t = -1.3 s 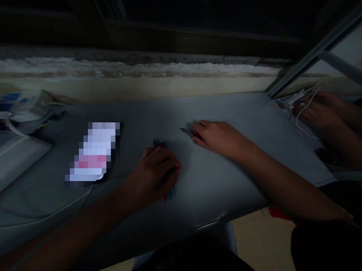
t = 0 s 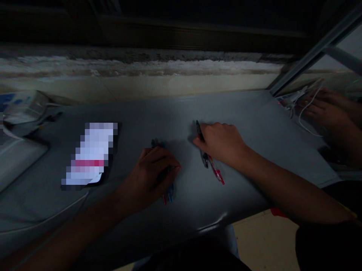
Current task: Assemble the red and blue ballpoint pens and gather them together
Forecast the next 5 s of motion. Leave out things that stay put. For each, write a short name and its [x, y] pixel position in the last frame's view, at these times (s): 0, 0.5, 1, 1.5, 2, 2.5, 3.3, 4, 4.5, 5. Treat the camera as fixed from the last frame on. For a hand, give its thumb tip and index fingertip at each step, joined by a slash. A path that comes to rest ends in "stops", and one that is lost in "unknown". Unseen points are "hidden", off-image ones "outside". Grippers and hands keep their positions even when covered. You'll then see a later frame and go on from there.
black ballpoint pen: [201, 144] [185, 148] [182, 150] [167, 137] [187, 157] [184, 160] [178, 149] [180, 145] [183, 147] [185, 147]
left hand: [175, 167]/[178, 171] [183, 184]/[177, 156] [170, 163]/[172, 155] [157, 148]/[159, 148] [172, 169]/[175, 163] [166, 163]/[166, 175] [163, 154]/[167, 165] [167, 157]/[170, 158] [169, 159]/[172, 159] [168, 162]/[170, 167]
right hand: [196, 136]/[204, 138] [169, 158]/[187, 146] [173, 127]/[192, 155] [188, 153]/[197, 148] [167, 157]/[196, 164] [179, 171]/[202, 163] [188, 155]/[189, 140] [191, 144]/[198, 127] [195, 141]/[197, 130] [200, 121]/[203, 114]

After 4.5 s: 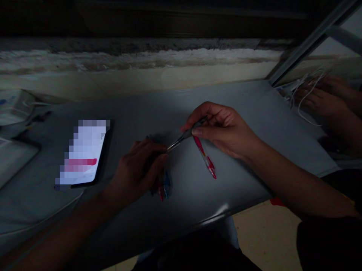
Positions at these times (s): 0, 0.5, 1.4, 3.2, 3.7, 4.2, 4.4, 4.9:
black ballpoint pen: [176, 142] [178, 142] [177, 146] [181, 170] [181, 172] [180, 171] [180, 170] [183, 170]
left hand: [163, 155]/[167, 155] [163, 159]/[165, 163] [167, 157]/[169, 156] [190, 213]/[179, 197] [190, 212]/[181, 200] [188, 207]/[179, 200] [189, 204]/[182, 201] [191, 204]/[184, 201]
right hand: [188, 136]/[190, 124] [192, 114]/[196, 106] [183, 142]/[198, 144] [170, 150]/[194, 153] [171, 152]/[197, 153] stops

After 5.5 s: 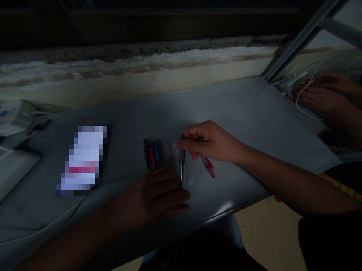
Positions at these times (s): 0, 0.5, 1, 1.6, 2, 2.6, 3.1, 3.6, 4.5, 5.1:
black ballpoint pen: [182, 170] [183, 167] [184, 165] [183, 166] [183, 165] [192, 158] [203, 162] [203, 162] [186, 135] [186, 135]
red ballpoint pen: [206, 163] [206, 163] [206, 163] [206, 163] [206, 163] [206, 163] [211, 165] [210, 165] [191, 135] [191, 135]
blue ballpoint pen: [158, 157] [158, 157] [158, 157] [158, 157] [158, 157] [158, 157] [158, 157] [158, 157] [160, 170] [184, 191]
left hand: [189, 204]/[188, 199] [186, 198]/[188, 198] [182, 192]/[189, 193] [183, 195]/[186, 191] [182, 193]/[186, 191] [164, 161]/[162, 163] [168, 159]/[158, 157] [166, 161]/[155, 164] [163, 167]/[154, 178] [180, 181]/[170, 185]
right hand: [166, 149]/[193, 153] [168, 149]/[194, 149] [168, 146]/[193, 147] [169, 148]/[193, 148] [168, 149]/[192, 149] [181, 142]/[183, 134] [187, 145]/[178, 142] [185, 146]/[181, 144] [174, 170]/[191, 159] [177, 172]/[178, 167]

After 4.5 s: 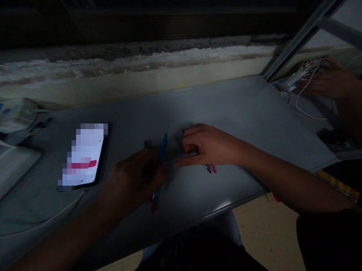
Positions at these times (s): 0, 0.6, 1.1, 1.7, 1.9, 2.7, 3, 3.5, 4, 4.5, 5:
blue ballpoint pen: [160, 166] [183, 186] [172, 172] [162, 152] [158, 150] [178, 156] [182, 165] [173, 151] [172, 149] [172, 143] [175, 142]
left hand: [163, 164]/[154, 174] [180, 177]/[169, 182] [173, 174]/[168, 179] [162, 158]/[157, 159] [157, 159]/[157, 158] [167, 166]/[173, 162] [169, 169]/[169, 189] [163, 160]/[166, 169] [163, 159]/[167, 166] [160, 156]/[162, 168] [163, 157]/[163, 169]
right hand: [173, 166]/[191, 157] [176, 169]/[178, 164] [178, 164]/[182, 159] [180, 152]/[185, 151] [172, 162]/[187, 157] [165, 146]/[197, 157] [174, 173]/[198, 162] [178, 155]/[184, 145] [179, 148]/[181, 139] [179, 141]/[179, 129] [183, 116]/[185, 117]

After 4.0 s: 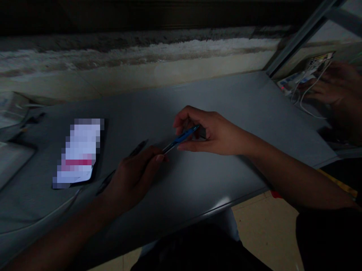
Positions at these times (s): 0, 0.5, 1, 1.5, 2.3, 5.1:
blue ballpoint pen: [170, 147] [169, 141] [173, 140] [167, 152] [165, 152] [176, 170]
left hand: [161, 156]/[165, 163] [158, 154]/[160, 166] [160, 155]/[162, 166] [165, 159]/[166, 168] [166, 157]/[169, 166] [187, 212]/[178, 198]
right hand: [177, 145]/[179, 136] [177, 138]/[178, 125] [181, 111]/[184, 113] [172, 151]/[181, 143] [177, 142]/[197, 148] unknown

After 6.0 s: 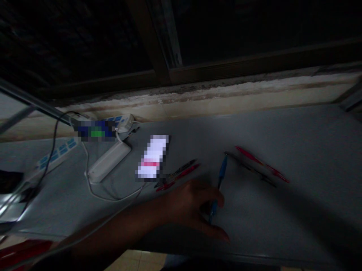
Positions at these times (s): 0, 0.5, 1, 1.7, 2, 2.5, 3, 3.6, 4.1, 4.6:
blue ballpoint pen: [218, 188] [215, 186] [247, 180] [232, 158] [235, 156] [230, 152] stops
red ballpoint pen: [179, 176] [179, 176] [178, 182] [178, 190] [182, 182] [205, 191] [221, 177] [223, 174] [219, 170] [216, 164]
left hand: [230, 245]/[219, 212] [231, 238]/[215, 214] [209, 178]/[205, 172] [190, 163]/[188, 164] [193, 162]/[186, 164] [208, 177]/[208, 179] [213, 182]/[213, 174] [210, 180]/[214, 175] [204, 172]/[207, 178] [202, 167]/[205, 172]

